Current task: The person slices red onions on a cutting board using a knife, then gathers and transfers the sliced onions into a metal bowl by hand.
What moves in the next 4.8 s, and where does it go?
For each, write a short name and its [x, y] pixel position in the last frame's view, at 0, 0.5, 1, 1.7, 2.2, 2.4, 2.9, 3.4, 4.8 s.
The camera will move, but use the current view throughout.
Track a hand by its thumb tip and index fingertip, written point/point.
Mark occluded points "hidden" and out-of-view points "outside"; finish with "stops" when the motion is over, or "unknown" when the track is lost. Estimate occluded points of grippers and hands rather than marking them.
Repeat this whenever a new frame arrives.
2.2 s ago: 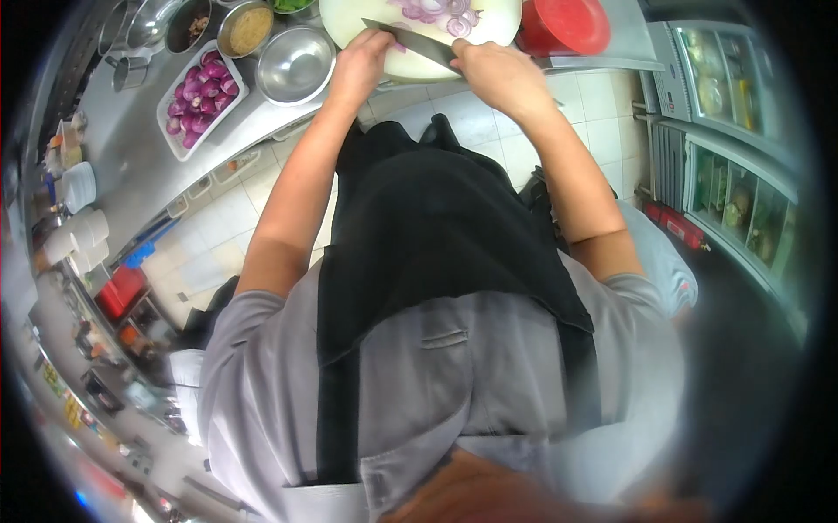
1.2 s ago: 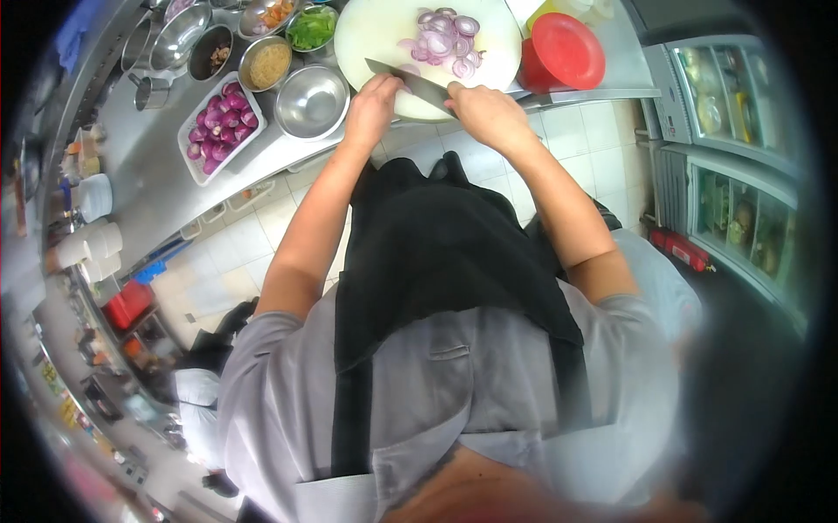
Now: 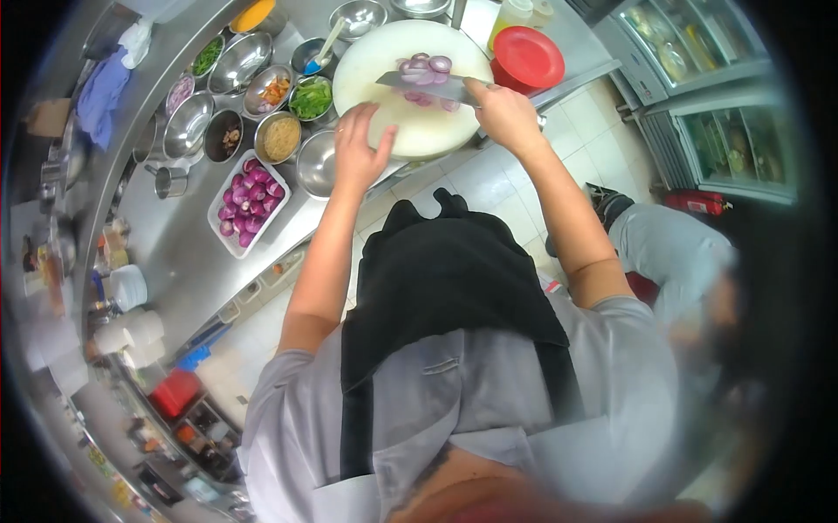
large kitchen knife: [443, 86] [477, 95] [511, 69] [509, 65] [478, 80] [460, 106] [435, 88] [421, 113] [429, 108]
pile of sliced red onion: [424, 76] [427, 75] [442, 80] [428, 71] [414, 71] stops
left hand: [385, 125]/[371, 108] [462, 133]/[451, 71] [470, 108]/[429, 58] [440, 102]/[423, 56] [412, 80]/[391, 43] [341, 90]/[313, 75] [240, 228]/[234, 229] [215, 235]/[218, 242] [408, 129]/[393, 109]
right hand: [483, 106]/[472, 89] [503, 113]/[500, 101] [538, 106]/[549, 88] [543, 98]/[549, 85] [519, 98]/[517, 88] [493, 106]/[492, 98] [459, 91]/[461, 84] [450, 115]/[453, 107] [461, 112]/[454, 108]

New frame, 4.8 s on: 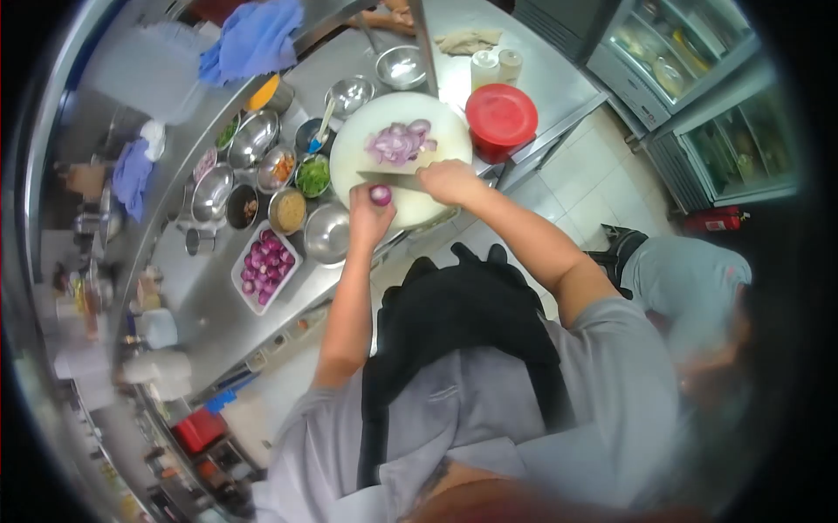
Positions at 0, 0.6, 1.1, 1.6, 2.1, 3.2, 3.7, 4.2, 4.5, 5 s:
large kitchen knife: [406, 182] [409, 182] [409, 189] [426, 190] [454, 174] [420, 185] [412, 186] stops
peeled red onion: [380, 195] [385, 195] [387, 197] [389, 191] [398, 170] [399, 194] stops
left hand: [390, 203]/[375, 185] [382, 201]/[377, 192] [388, 197]/[383, 190] [395, 199]/[387, 184] [408, 178]/[397, 163] [396, 195]/[395, 185] stops
right hand: [434, 182]/[430, 179] [441, 185]/[444, 181] [438, 186]/[443, 184] [449, 195]/[458, 190] [479, 187]/[491, 186] [449, 189]/[450, 187] [441, 189]/[441, 186] [442, 194]/[443, 192] [441, 193]/[442, 190] [428, 194]/[438, 190]

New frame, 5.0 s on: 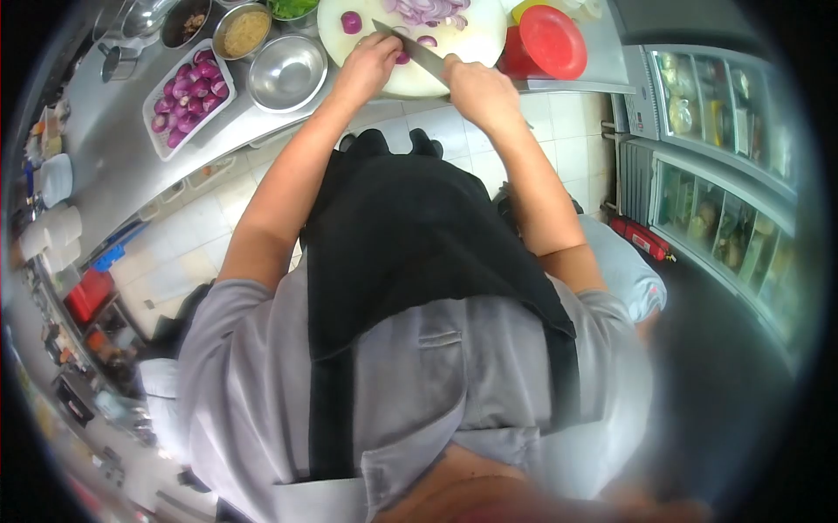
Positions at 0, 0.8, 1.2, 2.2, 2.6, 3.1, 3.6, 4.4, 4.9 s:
large kitchen knife: [424, 58] [444, 54] [446, 53] [441, 61] [429, 62] [429, 60] [457, 38] [511, 49] [455, 80]
peeled red onion: [401, 58] [399, 52] [391, 48] [402, 59] [403, 60] [402, 58] [413, 43] hidden hidden
left hand: [397, 54]/[400, 45] [398, 54]/[400, 41] [380, 44]/[387, 32] [396, 59]/[402, 51] [392, 59]/[400, 52] [388, 56]/[399, 49] [403, 47]/[404, 39] [451, 58]/[451, 7] [350, 37]/[357, 18]
right hand: [449, 74]/[459, 74] [473, 74]/[475, 73] [479, 74]/[480, 72] [477, 84]/[474, 80] [458, 81]/[460, 80] [459, 78]/[462, 75] [488, 62]/[492, 62] [545, 81]/[547, 66] [479, 90]/[485, 95]

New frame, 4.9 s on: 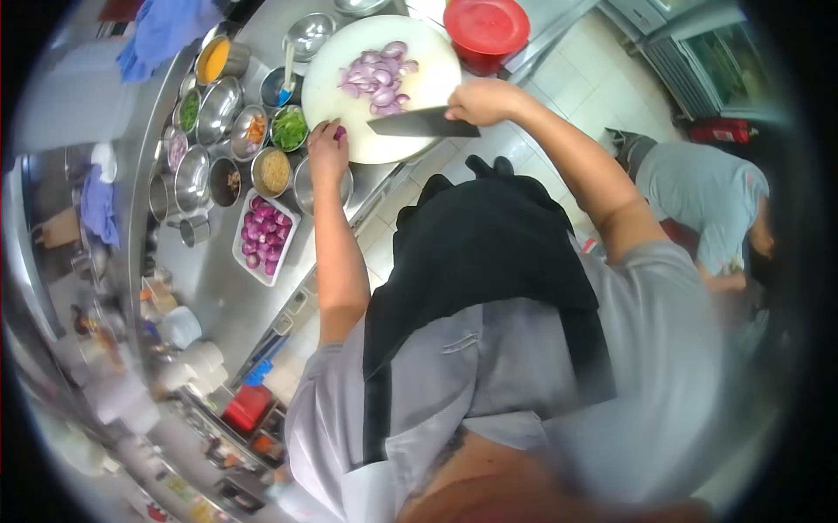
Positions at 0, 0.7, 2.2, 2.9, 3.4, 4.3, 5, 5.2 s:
large kitchen knife: [429, 122] [409, 115] [390, 128] [394, 113] [395, 119] [398, 126] [418, 116] [411, 119]
red onion half: [338, 132] [379, 133] [377, 134] [375, 135] [376, 139] stops
left hand: [343, 136]/[338, 119] [378, 137]/[375, 126] [374, 136]/[372, 131] [377, 135]/[372, 125] [373, 140]/[379, 133] stops
right hand: [450, 117]/[463, 114] [437, 112]/[449, 110] [428, 127]/[428, 124] [422, 115]/[431, 111] [427, 120]/[438, 116] [432, 126]/[435, 124] [447, 121]/[461, 118] [440, 120]/[459, 118]

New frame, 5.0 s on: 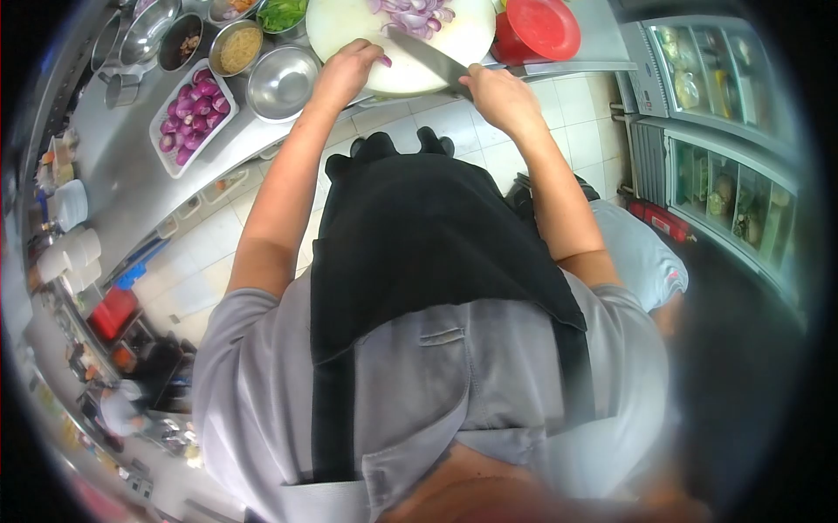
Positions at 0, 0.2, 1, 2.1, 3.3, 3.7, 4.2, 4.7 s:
large kitchen knife: [437, 60] [433, 59] [416, 56] [418, 69] [513, 39] [454, 46] [398, 38] [393, 38]
left hand: [372, 59]/[383, 55] [374, 60]/[384, 57] [371, 61]/[380, 54] [308, 53]/[309, 45] [423, 54]/outside [246, 61]/[209, 53] [178, 144]/[170, 138] [164, 138]/[161, 138]
right hand: [465, 80]/[477, 85] [463, 75]/[479, 84] [456, 74]/[454, 75] [450, 79]/[463, 84] [533, 85]/[541, 55] [489, 71]/[489, 59] [433, 43]/[435, 35] [427, 50]/[436, 44]

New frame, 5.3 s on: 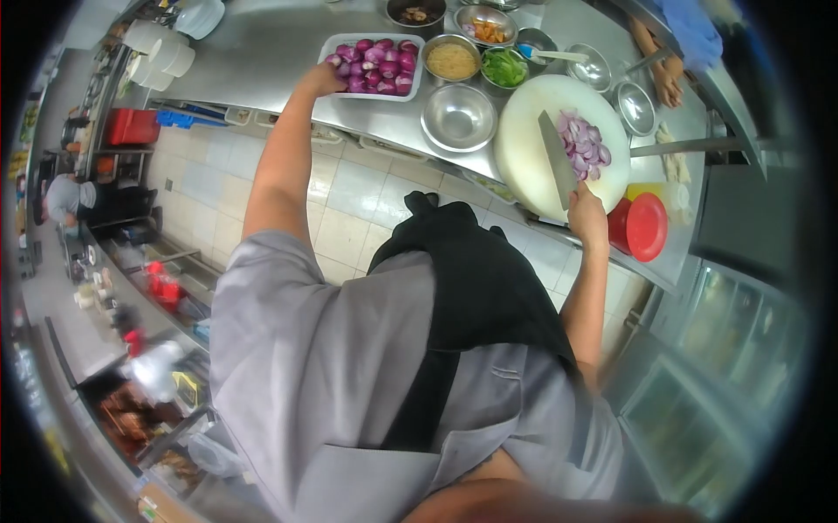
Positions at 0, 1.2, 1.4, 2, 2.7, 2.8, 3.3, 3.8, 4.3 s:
large kitchen knife: [558, 163] [572, 195] [571, 190] [554, 182] [599, 210] [598, 213] [592, 211] [573, 203] [576, 203]
left hand: [346, 90]/[335, 79] [537, 161]/[540, 154] [538, 160]/[541, 154] [538, 162]/[543, 153] [557, 177]/[556, 149] [562, 176]/[561, 144] [534, 116]/[528, 105] [542, 178]/[553, 169] [549, 175]/[556, 169]
right hand: [573, 193]/[577, 189] [586, 227]/[584, 230] [584, 223]/[584, 224] [567, 213]/[563, 208] [601, 242]/[602, 247] [601, 244]/[601, 250] [598, 241]/[599, 247] [582, 231]/[583, 239] [589, 234]/[588, 231]

